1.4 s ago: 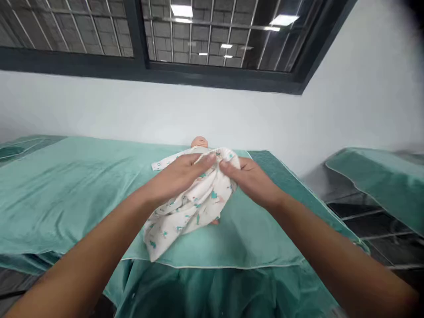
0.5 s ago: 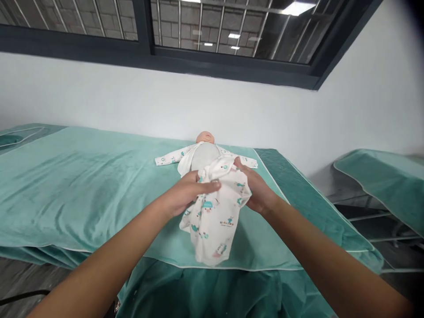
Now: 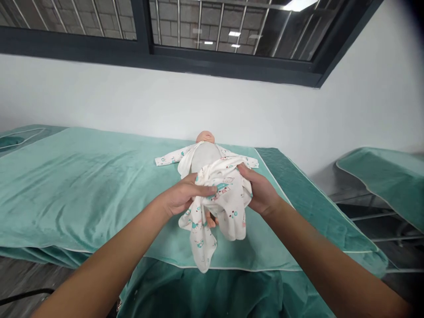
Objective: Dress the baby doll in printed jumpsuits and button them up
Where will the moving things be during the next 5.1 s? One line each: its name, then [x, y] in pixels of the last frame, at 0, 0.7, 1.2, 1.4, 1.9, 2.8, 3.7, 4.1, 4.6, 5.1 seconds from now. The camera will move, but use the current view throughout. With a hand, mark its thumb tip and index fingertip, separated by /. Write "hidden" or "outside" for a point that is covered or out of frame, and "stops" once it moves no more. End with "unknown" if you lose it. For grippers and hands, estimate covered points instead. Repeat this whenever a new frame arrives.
white printed baby pants: [216, 201] [215, 212] [216, 237] [216, 243] [216, 238] [213, 190] [207, 184] [208, 185] [208, 186] [212, 187]
left hand: [218, 187]/[224, 182] [224, 185]/[225, 180] [225, 215]/[228, 219] [223, 219]/[224, 223] [229, 214]/[234, 216] [221, 170]/[219, 167] [200, 164]/[198, 169] [208, 175]/[204, 173] [195, 167]/[194, 168] [209, 173]/[206, 173]
right hand: [235, 161]/[219, 160] [228, 196]/[217, 192] [226, 218]/[219, 216] [226, 222]/[219, 220] [230, 214]/[222, 210] [230, 174]/[226, 169] [202, 167]/[201, 169] [204, 158]/[206, 164] [206, 177]/[198, 174] [206, 165]/[202, 165]

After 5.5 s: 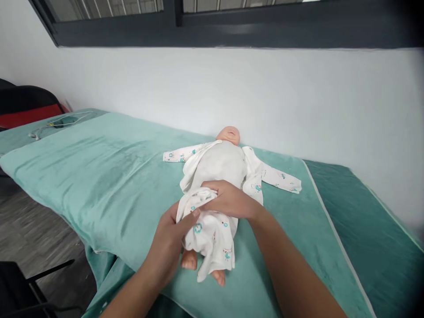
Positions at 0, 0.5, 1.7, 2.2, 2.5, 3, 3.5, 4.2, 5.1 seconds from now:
white printed baby pants: [209, 230] [205, 248] [205, 241] [201, 241] [201, 230] [205, 215] [210, 209] stops
white printed baby top: [193, 163] [193, 163] [193, 163] [193, 163] [193, 163] [193, 163] [193, 163] [193, 163] [197, 152]
left hand: [202, 208]/[205, 202] [190, 254]/[189, 247] [183, 232]/[188, 244] [178, 201]/[178, 213] [185, 182]/[180, 195] [193, 166]/[186, 177] [189, 162]/[189, 173] [198, 158]/[196, 162] [189, 159]/[190, 154]
right hand: [198, 207]/[202, 203] [203, 226]/[205, 223] [196, 222]/[206, 216] [201, 232]/[204, 219] [199, 221]/[201, 212] [208, 191]/[206, 192] [233, 170]/[233, 173] [238, 161]/[239, 170] [256, 160]/[257, 158]

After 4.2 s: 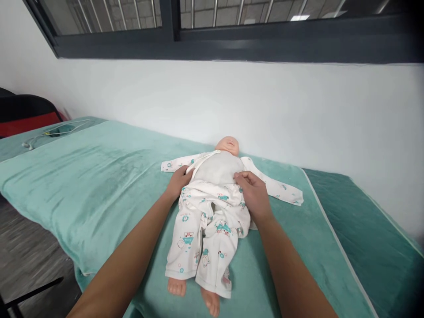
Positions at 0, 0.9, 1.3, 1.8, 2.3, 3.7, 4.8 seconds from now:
white printed baby pants: [207, 223] [209, 225] [209, 225] [209, 225] [206, 230] [210, 222] [212, 216]
left hand: [194, 168]/[193, 173] [185, 170]/[187, 164] [190, 156]/[190, 160] [187, 163]/[190, 160] [195, 184]/[192, 185] [192, 175]/[186, 176] [203, 170]/[205, 175]
right hand: [236, 174]/[237, 182] [254, 172]/[255, 169] [255, 174]/[257, 173] [284, 180]/[279, 169] [257, 192]/[267, 203] [246, 180]/[252, 187] [242, 188]/[246, 195]

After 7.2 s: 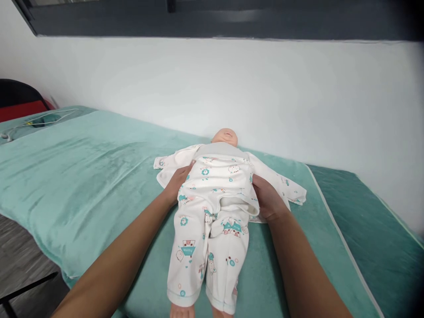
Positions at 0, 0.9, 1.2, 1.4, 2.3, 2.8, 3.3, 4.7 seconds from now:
left hand: [200, 168]/[201, 171] [214, 168]/[206, 165] [208, 153]/[200, 157] [205, 150]/[198, 154] [210, 152]/[209, 155] [204, 153]/[201, 155] [202, 156]/[194, 166] [203, 171]/[206, 162]
right hand: [244, 172]/[234, 173] [242, 172]/[241, 172] [242, 170]/[245, 173] [239, 172]/[242, 174] [237, 165]/[237, 166] [239, 168]/[241, 173] [239, 179]/[241, 180] [236, 174]/[235, 162]

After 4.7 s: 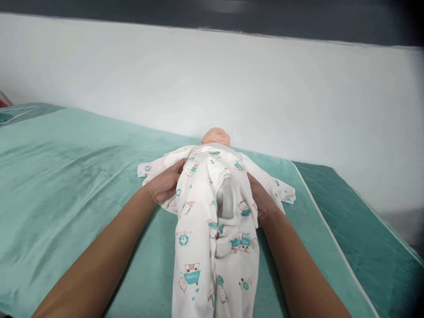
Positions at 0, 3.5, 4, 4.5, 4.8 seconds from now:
white printed baby pants: [215, 225] [209, 228] [207, 229] [205, 225] [204, 225]
right hand: [231, 179]/[228, 165] [241, 169]/[240, 167] [232, 170]/[232, 167] [221, 165]/[222, 160] [224, 161]/[227, 167]

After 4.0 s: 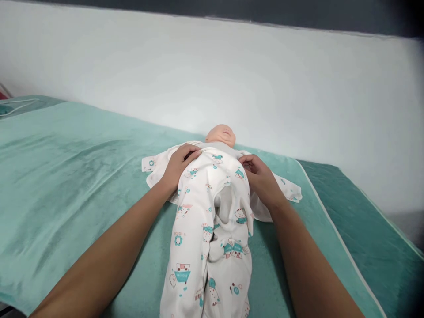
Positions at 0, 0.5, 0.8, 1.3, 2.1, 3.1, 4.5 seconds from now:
white printed baby pants: [212, 225] [209, 221] [209, 222] [212, 223] [209, 223] [210, 236] [204, 235]
left hand: [201, 152]/[204, 153] [201, 149]/[199, 151] [193, 145]/[191, 148] [197, 150]/[196, 153] [189, 153]/[193, 150] outside/[168, 305] outside
right hand: [238, 167]/[238, 164] [227, 161]/[228, 156] [230, 157]/[233, 163] [232, 152]/[236, 156] [235, 157]/[233, 152] [216, 191]/[200, 192] [215, 196]/[205, 203]

